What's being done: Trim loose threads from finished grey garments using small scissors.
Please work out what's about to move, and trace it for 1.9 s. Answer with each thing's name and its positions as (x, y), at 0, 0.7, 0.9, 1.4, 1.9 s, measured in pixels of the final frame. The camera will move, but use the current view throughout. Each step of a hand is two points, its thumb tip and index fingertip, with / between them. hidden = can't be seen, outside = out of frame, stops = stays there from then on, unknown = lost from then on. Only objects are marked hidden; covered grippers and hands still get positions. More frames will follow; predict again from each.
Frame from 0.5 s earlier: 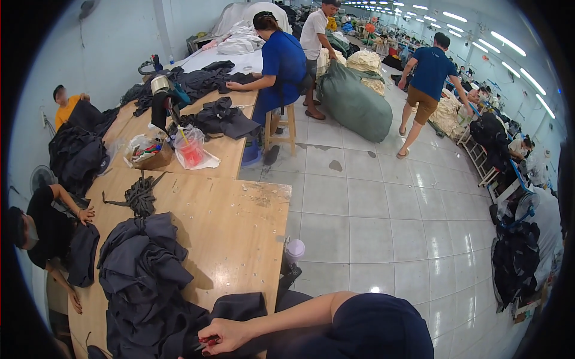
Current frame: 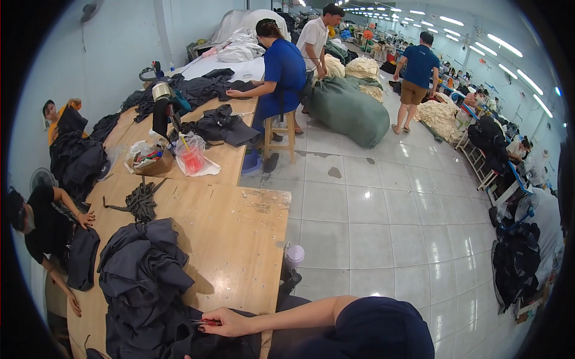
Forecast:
small red thread scissors: (207, 322) (208, 329) (213, 328) (199, 343) (199, 337)
dark grey garment: (220, 343) (220, 351) (231, 357) outside outside
left hand: outside outside outside/(190, 348) outside/(196, 356) outside
right hand: (202, 331)/(211, 330) (203, 335)/(208, 336) (205, 336)/(207, 338) (198, 351)/(203, 348) (200, 351)/(202, 346)

